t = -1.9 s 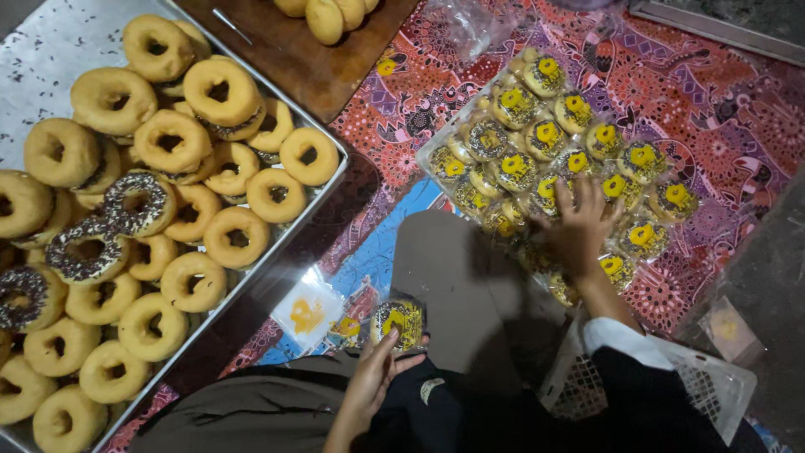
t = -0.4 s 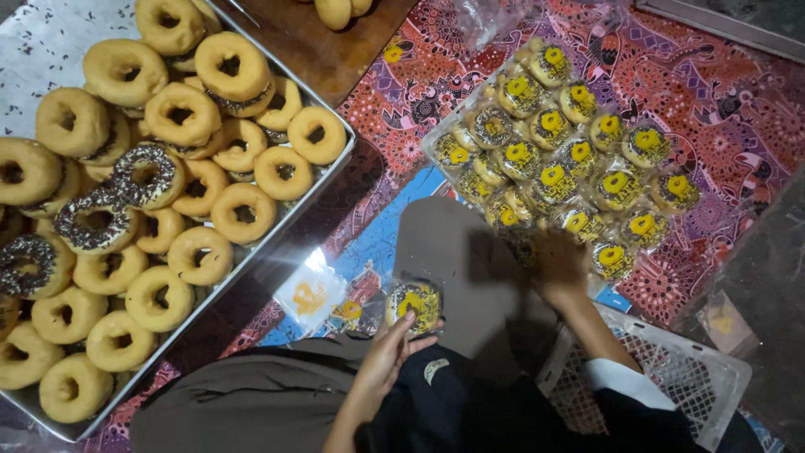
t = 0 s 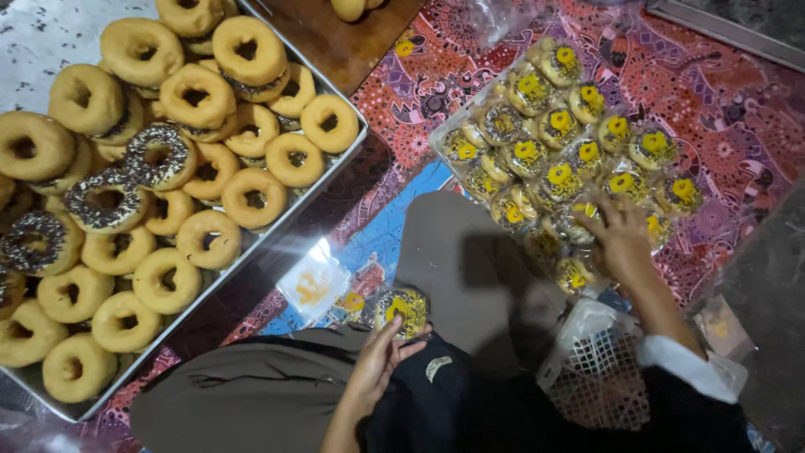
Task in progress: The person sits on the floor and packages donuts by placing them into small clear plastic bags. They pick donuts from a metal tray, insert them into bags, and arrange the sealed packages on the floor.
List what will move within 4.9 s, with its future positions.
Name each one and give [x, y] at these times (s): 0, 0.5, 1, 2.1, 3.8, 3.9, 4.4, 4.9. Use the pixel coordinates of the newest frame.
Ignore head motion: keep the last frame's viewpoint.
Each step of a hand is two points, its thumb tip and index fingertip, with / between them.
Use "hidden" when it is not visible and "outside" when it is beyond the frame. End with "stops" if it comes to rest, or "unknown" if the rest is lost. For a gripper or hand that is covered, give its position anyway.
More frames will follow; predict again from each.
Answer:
bagged donut with yellow label: [402, 312] [395, 312] [519, 272] [589, 206] hidden hidden hidden hidden
chocolate sprinkle donut: [196, 97] [196, 97] [196, 97] [196, 97] [196, 97] [181, 110] [297, 310] [237, 299]
clear plastic bag with yellow logo: hidden hidden hidden hidden [186, 384] [163, 388] [174, 308] [224, 300]
left hand: [398, 317]/[410, 311] [391, 318]/[403, 310] [504, 283]/[505, 262] [599, 226]/[596, 179] [124, 404]/[157, 363] [94, 415]/[127, 369] [88, 346]/[121, 301] [191, 335]/[215, 298]
right hand: [598, 251]/[576, 220] [569, 241]/[588, 206] [516, 291]/[524, 242] [607, 142]/[618, 119] [192, 284]/[158, 275] [156, 168]/[151, 139] [280, 322]/[247, 312] [244, 335]/[241, 293]

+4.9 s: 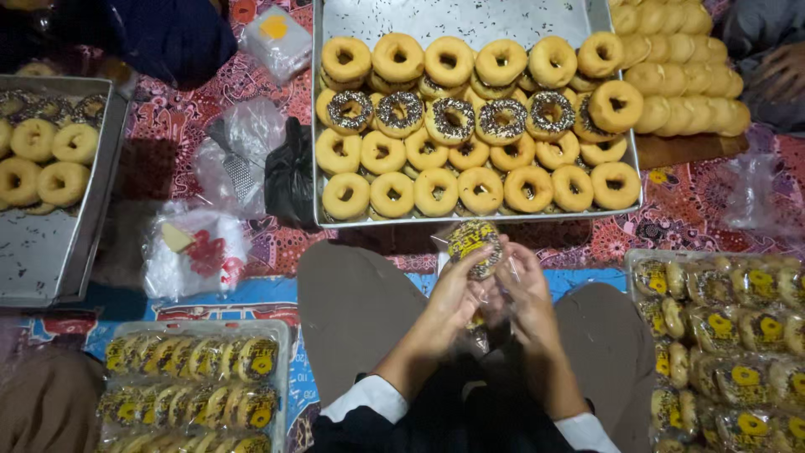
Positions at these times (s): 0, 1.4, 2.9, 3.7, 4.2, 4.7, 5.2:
chocolate sprinkle donut: [475, 249] [392, 286] [533, 258] stops
chocolate sprinkle donut: [615, 106] [615, 106] [615, 106] [498, 304] [491, 291] [489, 343] [462, 355]
clear plastic bag with yellow logo: [472, 243] [391, 285] [533, 258] stops
clear plastic bag with yellow logo: hidden hidden [432, 264] [500, 264] [503, 291] [500, 343] [465, 354]
left hand: [485, 247]/[498, 238] [372, 306]/[376, 305] [402, 250]/[423, 251] [499, 266]/[505, 252] [485, 284]/[470, 261] [488, 336]/[498, 332] [428, 308]/[451, 304]
right hand: [502, 275]/[508, 249] [425, 287]/[421, 289] [559, 213]/[561, 186] [522, 321]/[511, 287] [519, 299]/[517, 288] [566, 302]/[574, 282] [470, 313]/[462, 317]

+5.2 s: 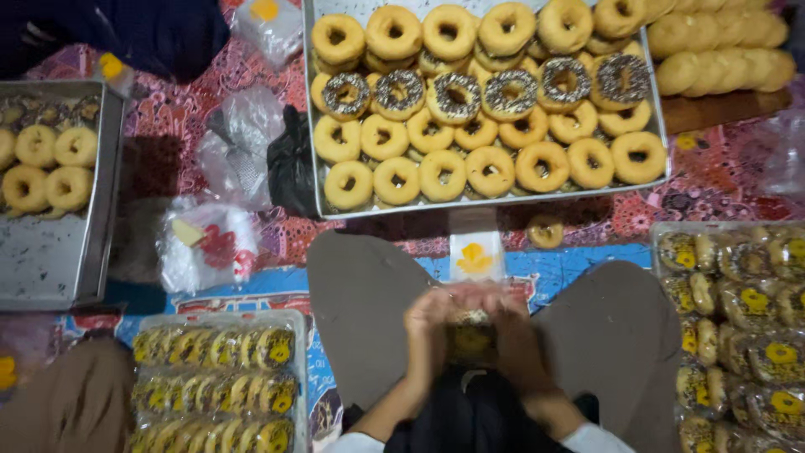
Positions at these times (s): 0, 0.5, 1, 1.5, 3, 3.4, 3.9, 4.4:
chocolate sprinkle donut: [470, 335] [378, 311] [555, 237] [554, 229] stops
chocolate sprinkle donut: [621, 78] [621, 78] [621, 78] [621, 78] [522, 231] [533, 283] [465, 336] [510, 312]
clear plastic bag with yellow logo: [470, 335] [379, 311] [555, 236] [554, 229] stops
clear plastic bag with yellow logo: hidden hidden [483, 262] [474, 252] [516, 219] [540, 284] [467, 337] [512, 313]
left hand: [434, 288]/[459, 282] [368, 334]/[367, 323] [474, 265]/[455, 242] [468, 256]/[450, 235] [522, 216]/[528, 209] [514, 255]/[521, 247] [471, 306]/[482, 307] [406, 266]/[410, 257]
right hand: [479, 291]/[472, 294] [409, 318]/[411, 309] [535, 238]/[544, 232] [472, 264]/[465, 257] [539, 272]/[615, 201] [552, 259]/[547, 244] [578, 289]/[583, 250] [493, 327]/[491, 300]

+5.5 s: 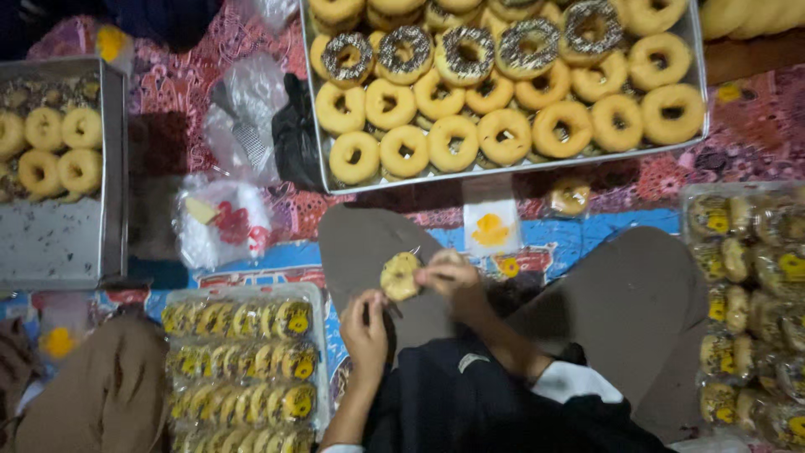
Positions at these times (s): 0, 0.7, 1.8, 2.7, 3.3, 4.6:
chocolate sprinkle donut: [569, 201] [569, 201] [588, 288] [593, 268] hidden hidden
chocolate sprinkle donut: [569, 195] [569, 195] [605, 300] [615, 293] [667, 277] outside
chocolate sprinkle donut: [401, 276] [579, 200] [605, 321] outside hidden hidden
clear plastic bag with yellow logo: [569, 201] [569, 201] [588, 288] [593, 268] hidden hidden
clear plastic bag with yellow logo: [569, 195] [569, 195] [605, 300] [615, 293] [667, 277] outside
clear plastic bag with yellow logo: [401, 276] [592, 196] [633, 322] outside hidden hidden
left hand: [376, 296]/[378, 294] [537, 222]/[535, 221] [602, 316]/[598, 296] [601, 297]/[600, 277] [675, 289]/[659, 279] [711, 289]/[707, 262]
right hand: [422, 277]/[420, 273] [587, 190]/[601, 184] [652, 331]/[668, 297] outside outside outside

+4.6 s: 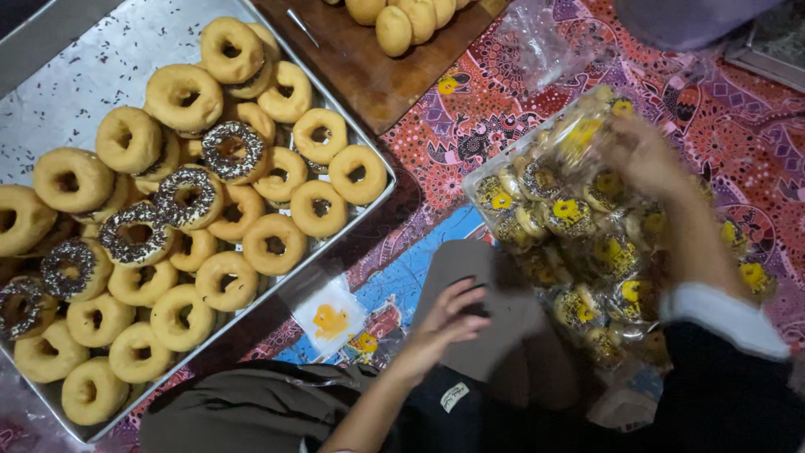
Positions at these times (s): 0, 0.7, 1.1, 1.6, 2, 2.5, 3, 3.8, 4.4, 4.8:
chocolate sprinkle donut: [234, 151] [234, 151] [234, 151] [234, 151] [234, 151] [258, 368] [254, 406] outside outside outside
clear plastic bag with yellow logo: hidden hidden [327, 321] [321, 338] [188, 395] [199, 361] [208, 410] outside outside outside
left hand: [470, 321]/[469, 284] [289, 376]/[302, 368] [319, 340]/[288, 319] [309, 350]/[275, 330] [156, 395]/[196, 355] [167, 354]/[197, 314] [205, 387]/[231, 347] [280, 451]/[299, 434] outside outside
right hand: [592, 155]/[593, 137] [594, 109]/[594, 99] [348, 302]/[335, 295] [304, 340]/[318, 333] [210, 275]/[223, 213] [253, 395]/[263, 275] [263, 420]/[261, 355] [305, 452]/[287, 440] outside [268, 436]/[272, 430]

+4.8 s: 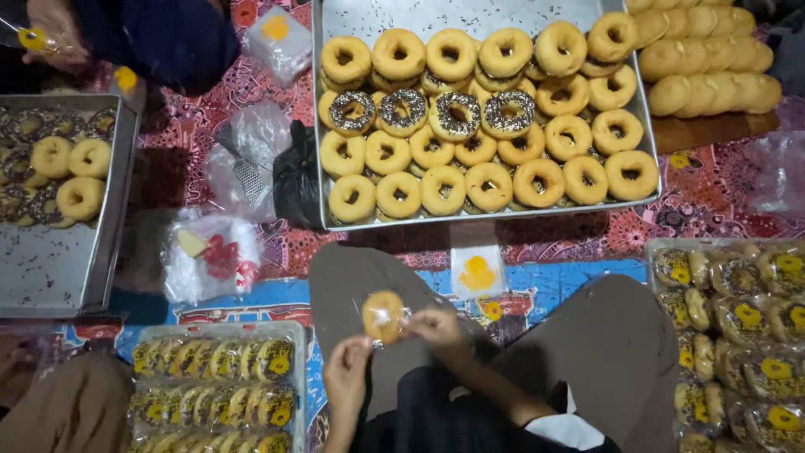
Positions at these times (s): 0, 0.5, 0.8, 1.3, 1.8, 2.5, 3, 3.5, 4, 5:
chocolate sprinkle donut: [384, 316] [552, 242] stops
chocolate sprinkle donut: [508, 113] [508, 113] [508, 113] [508, 113] [523, 228] [506, 264] [481, 247] [508, 351] [462, 359] [544, 251]
clear plastic bag with yellow logo: [384, 316] [552, 241] stops
clear plastic bag with yellow logo: hidden [482, 267] [476, 275] [429, 257] [440, 215] [487, 242] [490, 243] [516, 355] [463, 359] [547, 246]
left hand: [370, 337]/[366, 330] [476, 274]/[459, 246] [473, 286]/[453, 253] [405, 243]/[428, 241] [412, 201]/[440, 192] [462, 235]/[467, 212] [479, 255]/[489, 244] [495, 337]/[504, 336] [435, 315]/[455, 306] [467, 279]/[449, 249]
right hand: [410, 320]/[411, 320] [542, 242]/[554, 241] [460, 256]/[461, 251] [482, 299]/[471, 255] [522, 241]/[605, 163] [512, 293]/[589, 241] [515, 275]/[511, 257] [562, 299]/[564, 283] [462, 330]/[456, 318] [518, 249]/[522, 246]

